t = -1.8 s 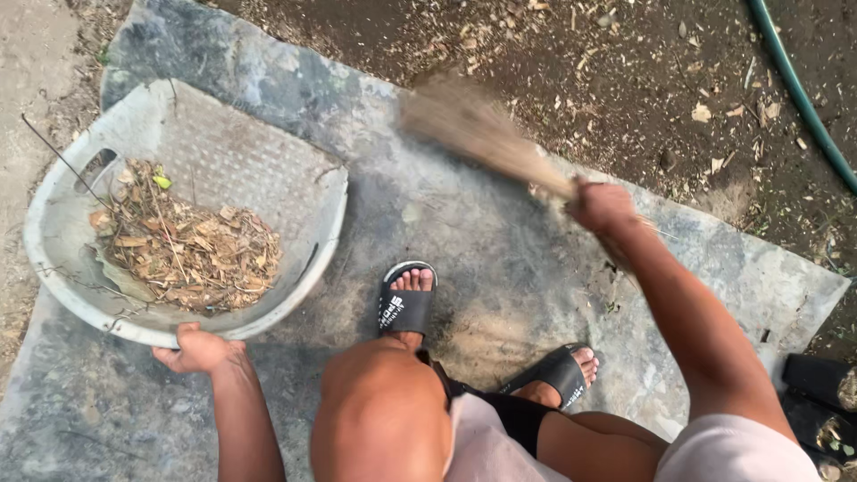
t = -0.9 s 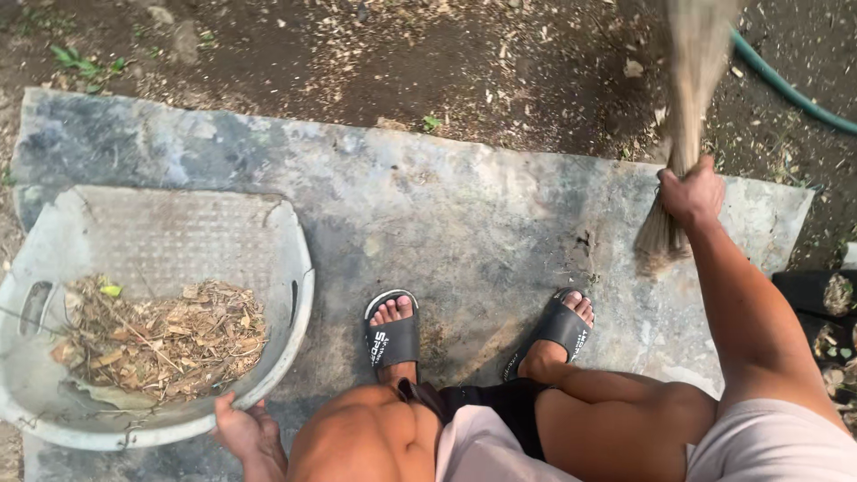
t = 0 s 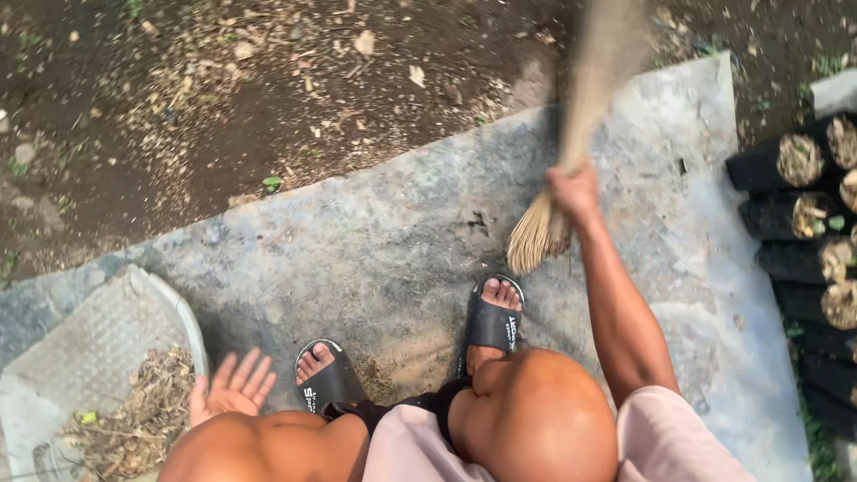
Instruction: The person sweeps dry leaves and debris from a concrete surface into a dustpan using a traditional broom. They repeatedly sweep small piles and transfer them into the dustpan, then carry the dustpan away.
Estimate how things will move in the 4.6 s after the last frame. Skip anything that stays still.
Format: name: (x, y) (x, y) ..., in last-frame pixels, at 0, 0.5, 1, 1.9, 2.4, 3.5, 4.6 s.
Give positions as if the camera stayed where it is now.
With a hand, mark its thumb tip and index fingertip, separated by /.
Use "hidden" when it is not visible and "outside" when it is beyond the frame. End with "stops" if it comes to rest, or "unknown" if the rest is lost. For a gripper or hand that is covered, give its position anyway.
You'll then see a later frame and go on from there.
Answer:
stick broom: (587, 107) (733, 103) (608, 130) (412, 88) (316, 77) outside (187, 53)
left hand: (200, 372)/(234, 348) (156, 409)/(105, 368) (189, 344)/(147, 299) (302, 219)/(305, 197) (278, 207)/(299, 171) (199, 132)/(120, 67) (201, 89)/(165, 73)
right hand: (551, 168)/(564, 161) (660, 137)/(675, 128) (591, 188)/(604, 164) (393, 148)/(409, 130) (304, 137)/(330, 120) (96, 38)/outside (119, 104)/(121, 70)

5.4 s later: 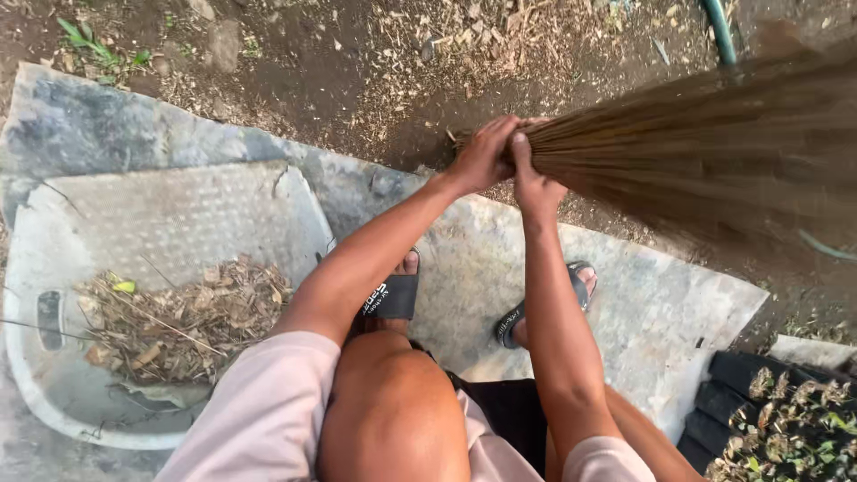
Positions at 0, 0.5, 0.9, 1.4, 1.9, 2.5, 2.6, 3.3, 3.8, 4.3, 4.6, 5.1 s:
stick broom: (643, 150) (678, 174) (462, 173) (397, 193) (310, 125) (341, 119) (366, 107) (440, 147) (602, 123) (577, 134) (514, 113) (414, 101)
small green weed: (470, 181) (470, 181) (470, 181) (470, 181) (472, 176) (506, 90) (505, 86) (501, 64) (498, 49) stops
left hand: (520, 167)/(528, 130) (511, 193)/(518, 117) (391, 241)/(390, 171) (314, 272)/(316, 218) (344, 217)/(326, 177) (378, 218)/(363, 197) (392, 215)/(372, 186) (356, 214)/(365, 162) (519, 199)/(507, 157) (504, 275)/(500, 241) (490, 220)/(472, 188) (437, 185)/(417, 149)
right hand: (518, 144)/(532, 129) (559, 157)/(565, 158) (403, 177)/(398, 178) (335, 212)/(329, 214) (463, 173)/(490, 178) (505, 101)/(502, 109) (514, 89)/(523, 84) (407, 145)/(398, 146) (579, 121)/(598, 128) (556, 157)/(586, 129) (505, 147)/(532, 113) (445, 81)/(462, 47)

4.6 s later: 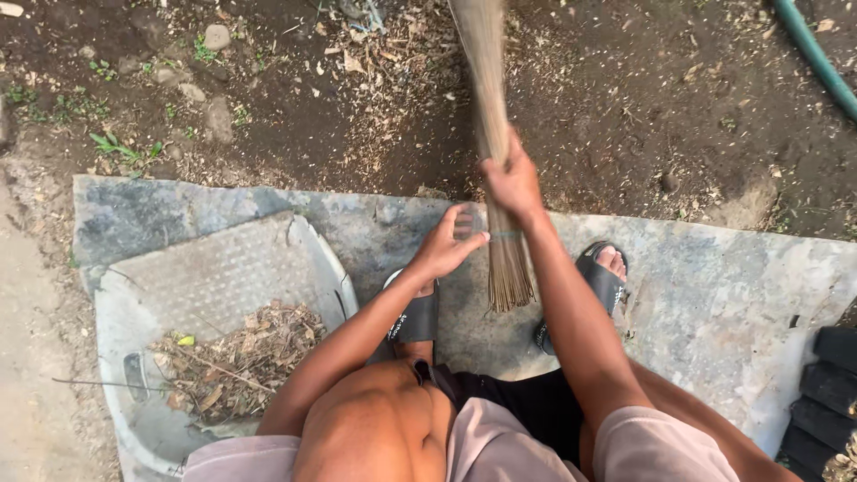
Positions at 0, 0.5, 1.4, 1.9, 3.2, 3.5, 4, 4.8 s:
stick broom: (491, 120) (389, 137) (303, 132) stops
left hand: (485, 237)/(466, 203) (414, 218)/(391, 185) (383, 253)/(342, 230) (395, 254)/(378, 228) (413, 238)/(404, 211) (427, 231)/(419, 204) (433, 243)/(432, 218) (590, 208)/(608, 187)
right hand: (489, 158)/(512, 116) (392, 121)/(406, 80) outside/(611, 8) outside outside outside/(526, 1) (549, 77)/(557, 68) (637, 113)/(637, 107)

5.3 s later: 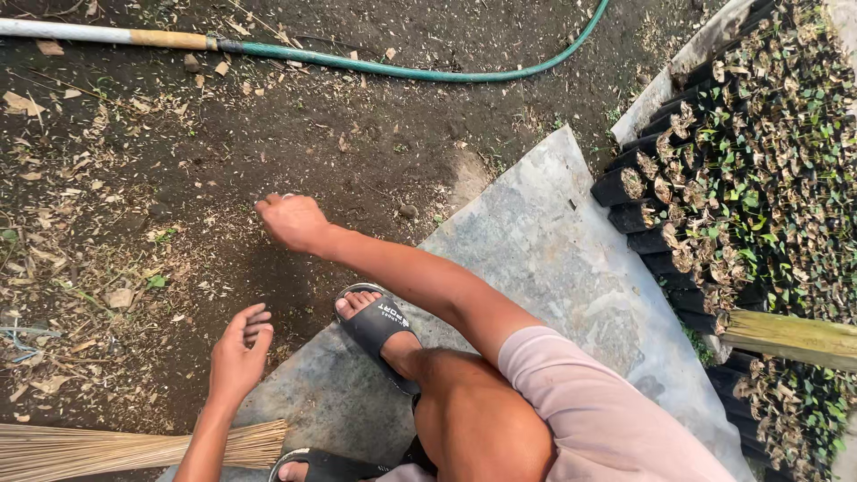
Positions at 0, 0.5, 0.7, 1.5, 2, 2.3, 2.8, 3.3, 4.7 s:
stick broom: (107, 451) (107, 451) (107, 451) (95, 421) (233, 224) (343, 173) (359, 213) (241, 157) (273, 161)
left hand: (267, 326)/(261, 305) (270, 330)/(264, 309) (264, 336)/(259, 315) (178, 428)/outside (315, 346)/(255, 312) (269, 338)/(238, 317) (248, 370)/(228, 357) (237, 370)/(217, 363) (234, 333)/(218, 324)
right hand: (274, 218)/(272, 212) (321, 205)/(328, 201) (313, 207)/(325, 203) (217, 370)/(211, 350) (253, 296)/(221, 248) (333, 222)/(333, 176) (357, 254)/(342, 202) (248, 197)/(238, 165) (289, 214)/(287, 183)

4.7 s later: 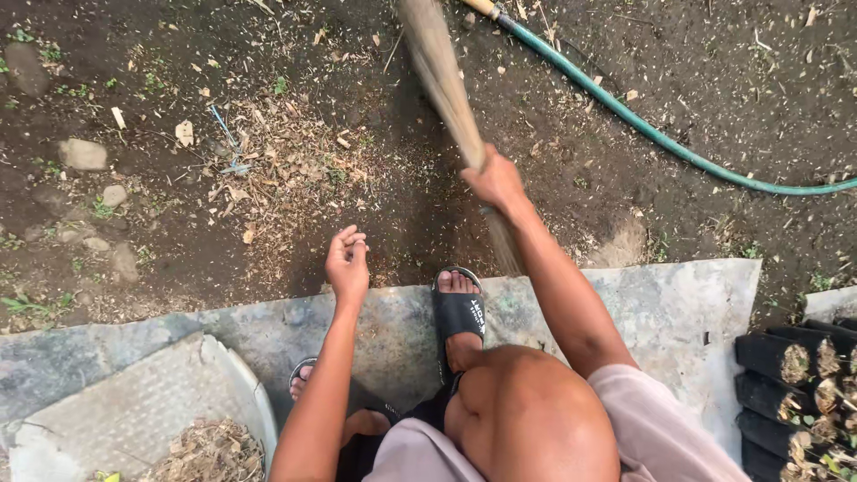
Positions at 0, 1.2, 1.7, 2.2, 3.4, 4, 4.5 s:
stick broom: (463, 131) (422, 225) (420, 218) (355, 254) (339, 133) (389, 125) (453, 106)
gray plastic dustpan: (147, 435) (147, 435) (147, 435) (147, 435) (97, 424) (57, 253) (27, 244)
left hand: (359, 245)/(353, 230) (298, 164)/(259, 149) unknown
right hand: (460, 184)/(474, 158) (479, 275)/(476, 242) (451, 222)/(458, 208) (373, 260)/(381, 230) (355, 165)/(382, 143) (407, 162)/(415, 125) (447, 162)/(467, 127)

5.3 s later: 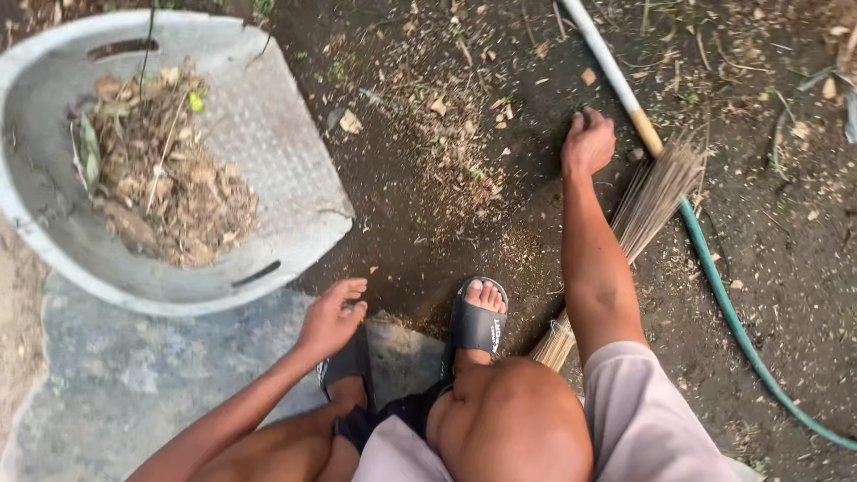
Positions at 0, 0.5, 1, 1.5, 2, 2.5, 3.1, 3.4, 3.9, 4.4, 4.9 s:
stick broom: (627, 241) (627, 241) (627, 241) (627, 241) (627, 241) (627, 241) (627, 241) (623, 256) (522, 278) (620, 269) (594, 208)
gray plastic dustpan: (167, 161) (167, 161) (167, 161) (167, 161) (167, 161) (167, 161) (167, 161) (167, 161) (167, 161) (173, 155) (238, 161)
left hand: (369, 303)/(369, 278) (377, 300)/(377, 277) (349, 292)/(345, 270) (335, 282)/(334, 260) (325, 279)/(325, 258) (331, 279)/(331, 259) (323, 286)/(321, 270) (291, 250)/(291, 237) (41, 279)/outside (153, 281)/(129, 260) (182, 257)/(157, 233)
right hand: (575, 113)/(587, 107) (552, 113)/(552, 113) (457, 49)/(458, 45) (457, 38)/(452, 38) outside outside (556, 211)/(600, 201) (569, 302)/(607, 299) (520, 352)/(557, 315) (601, 320)/(648, 289) (525, 175)/(538, 154)

